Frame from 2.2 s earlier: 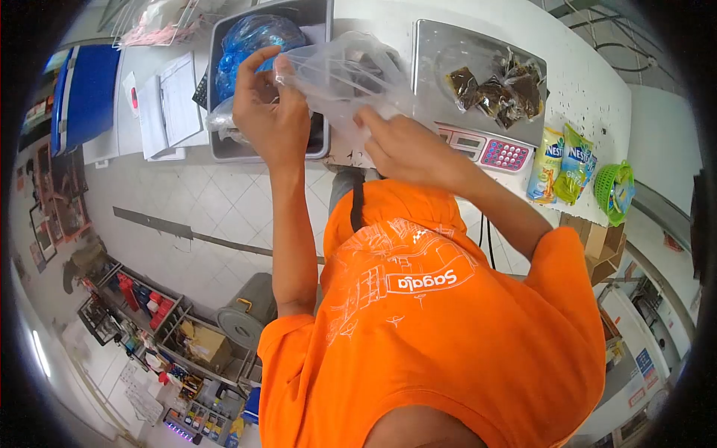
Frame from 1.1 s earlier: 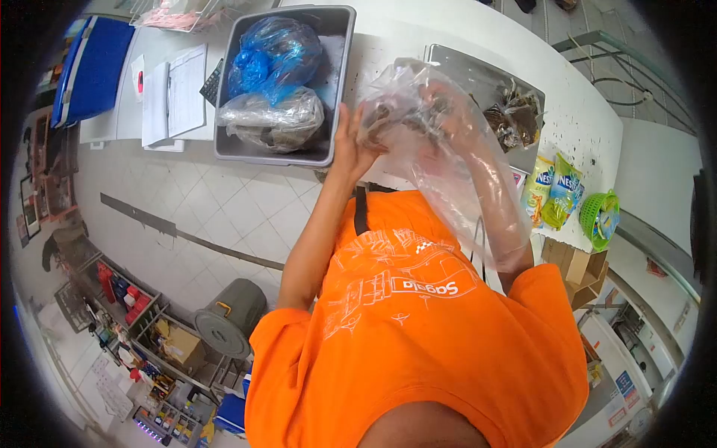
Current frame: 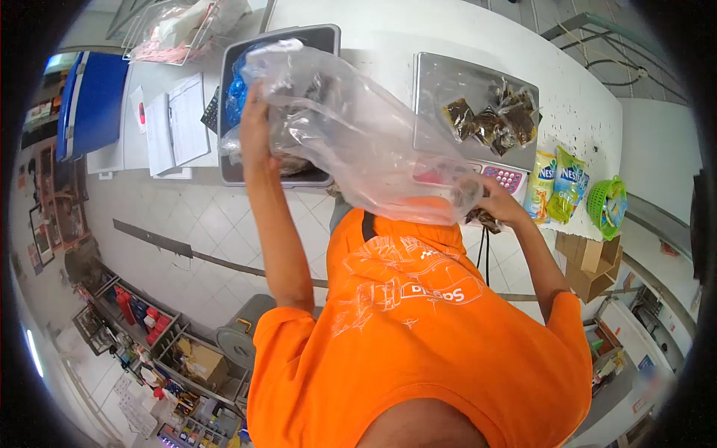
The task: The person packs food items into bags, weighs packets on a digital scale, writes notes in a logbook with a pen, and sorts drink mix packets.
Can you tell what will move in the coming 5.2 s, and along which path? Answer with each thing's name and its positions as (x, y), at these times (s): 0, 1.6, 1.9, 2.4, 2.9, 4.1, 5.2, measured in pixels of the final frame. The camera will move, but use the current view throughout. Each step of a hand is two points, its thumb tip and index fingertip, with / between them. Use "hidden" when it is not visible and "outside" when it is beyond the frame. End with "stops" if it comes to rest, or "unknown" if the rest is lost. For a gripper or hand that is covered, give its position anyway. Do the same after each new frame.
large clear plastic bag: (353, 134) hidden (221, 283) (252, 334) (286, 446) (278, 322) (307, 310)
handful of dark sauce packets: hidden hidden (242, 262) (284, 300) (270, 418) (219, 286) (270, 289)

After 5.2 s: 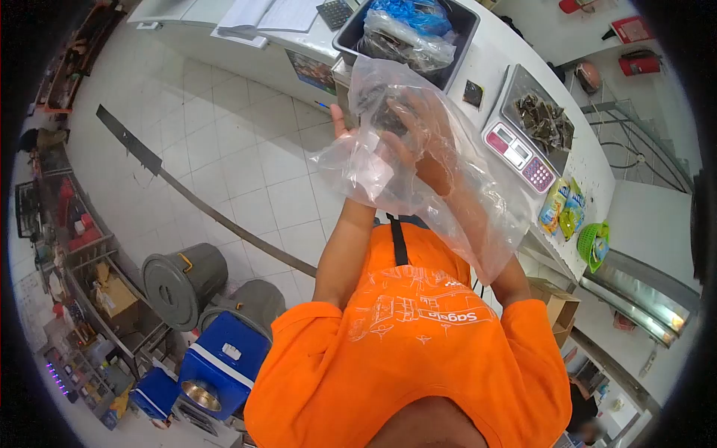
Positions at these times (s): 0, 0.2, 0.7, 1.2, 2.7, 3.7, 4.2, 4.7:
large clear plastic bag: (420, 162) (418, 163) (443, 165) (454, 175) (502, 82) (556, 50) (560, 64) (557, 59)
handful of dark sauce packets: (392, 118) (397, 126) (417, 124) (421, 143) (562, 117) hidden hidden hidden
left hand: (335, 110)/(379, 94) (337, 111)/(384, 93) (371, 106)/(418, 95) (381, 128)/(422, 120) (475, 44)/(487, 58) (537, 32)/(559, 28) stops
right hand: (391, 136)/(395, 100) (397, 149)/(391, 124) (412, 116)/(418, 91) (434, 137)/(424, 121) (554, 114)/(549, 109) (579, 72)/(587, 57) (599, 132)/(598, 131) (575, 135)/(580, 140)

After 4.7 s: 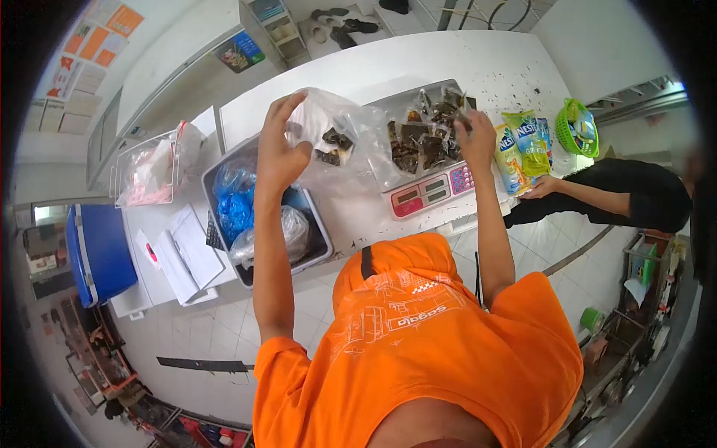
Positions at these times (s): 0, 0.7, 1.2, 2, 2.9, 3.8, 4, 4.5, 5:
large clear plastic bag: (342, 140) (347, 148) (353, 145) (333, 162) (333, 160) (322, 153) (329, 153) stops
left hand: (299, 144)/(305, 97) (304, 144)/(311, 97) (309, 144)/(321, 94) (290, 163)/(297, 113) (291, 162)/(299, 110) (285, 161)/(293, 108) (293, 160)/(302, 108) stops
right hand: (456, 119)/(466, 111) (467, 138)/(466, 123) (446, 138)/(446, 119) (460, 155)/(481, 131) (373, 156)/(375, 137) (434, 145)/(435, 139) (439, 131)/(438, 126) (451, 149)/(448, 139) (402, 127)/(407, 116)

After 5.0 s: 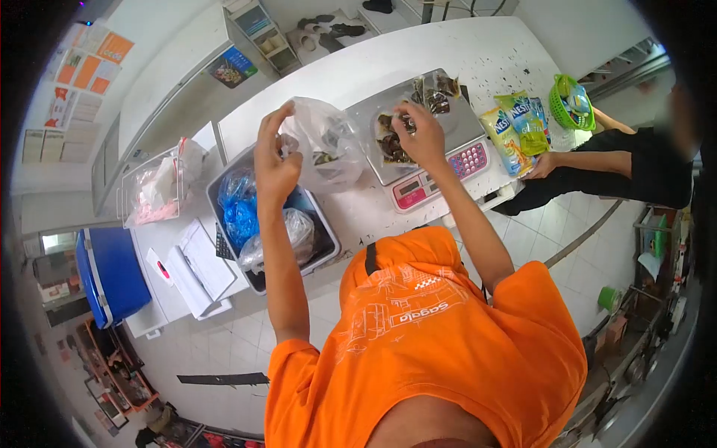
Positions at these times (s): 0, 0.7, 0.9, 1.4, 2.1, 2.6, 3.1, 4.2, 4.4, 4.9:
small dark sauce packet: hidden (436, 103) (436, 103) (436, 103) (436, 103) (436, 103) (380, 115) hidden hidden hidden
small dark sauce packet: hidden (448, 86) (448, 86) (448, 86) (448, 86) (448, 86) (448, 86) (442, 89) (394, 100) hidden
left hand: (292, 157)/(296, 106) (285, 159)/(286, 108) (287, 161)/(288, 110) (288, 163)/(288, 112) (287, 165)/(285, 117) (289, 162)/(284, 117) (296, 156)/(294, 112) (289, 163)/(281, 117) (302, 149)/(296, 106) (295, 151)/(283, 113)
right hand: (393, 117)/(397, 106) (393, 138)/(395, 129) (408, 159)/(409, 148) (394, 147)/(391, 134) (402, 135)/(400, 126) (380, 127)/(378, 115) (384, 127)/(385, 119) (443, 92)/(439, 83) (404, 105)/(393, 94) (468, 90)/(467, 83)

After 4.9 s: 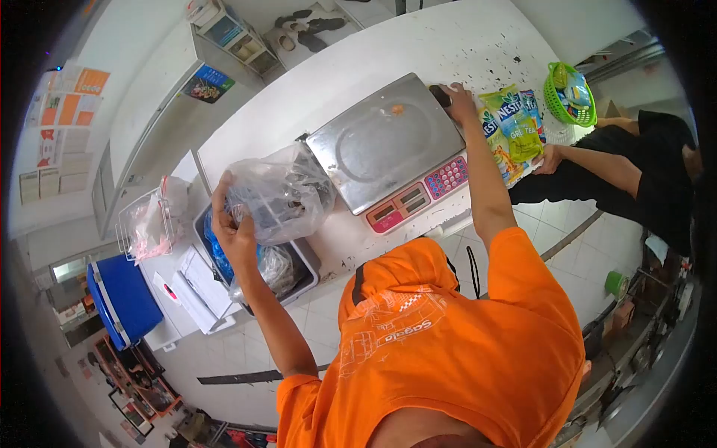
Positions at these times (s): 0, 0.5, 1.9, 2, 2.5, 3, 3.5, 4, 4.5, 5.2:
ballpoint pen: hidden hidden (191, 294) (191, 294) (191, 294) (194, 295) (196, 293) (243, 338) (267, 319) (443, 270)
small dark sauce packet: (440, 95) (274, 203) hidden hidden hidden hidden hidden hidden hidden hidden
left hand: (247, 217)/(228, 178) (244, 212)/(225, 175) (227, 329)/(217, 320) (232, 338)/(223, 329) (287, 369)/(278, 363) (302, 374)/(291, 367) (298, 372)/(289, 364) (289, 340)/(287, 334) (284, 321)/(285, 313) (322, 306)/(326, 299)
right hand: (447, 92)/(446, 84) (293, 195)/(280, 187) (209, 277)/(201, 272) (201, 299)/(198, 296) (200, 300)/(200, 292) (200, 302)/(200, 292) (203, 299)/(206, 293) (243, 331)/(248, 332) (276, 314)/(277, 317) (435, 270)/(431, 270)

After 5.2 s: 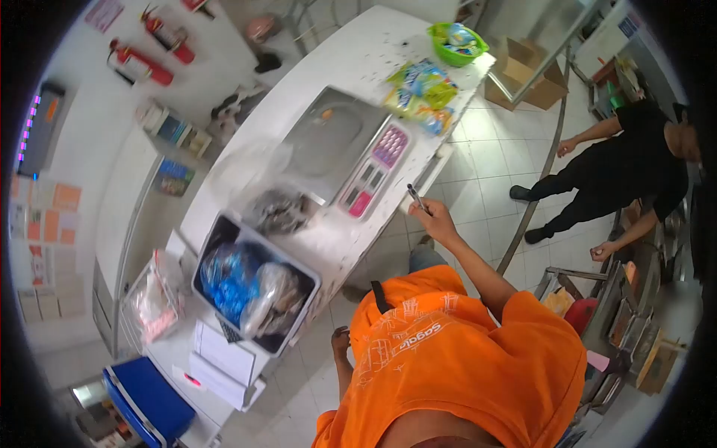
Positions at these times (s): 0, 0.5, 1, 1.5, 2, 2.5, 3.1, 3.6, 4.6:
ballpoint pen: (419, 200) (543, 211) (531, 232) (552, 200) (563, 164) (544, 138) (500, 168) (417, 262) (231, 394)
left hand: (345, 333)/(346, 324) (399, 248)/(397, 245) (433, 210)/(430, 209) (462, 165)/(458, 167) (506, 183)/(500, 184) (514, 222)/(508, 225) (495, 290)/(492, 291) (449, 347)/(444, 345) (252, 420)/(248, 417)
right hand: (415, 210)/(413, 213) (535, 219)/(534, 222) (528, 241)/(524, 245) (548, 207)/(544, 210) (562, 172)/(561, 176) (545, 149)/(544, 150) (501, 173)/(510, 178) (422, 257)/(423, 256) (226, 394)/(223, 389)

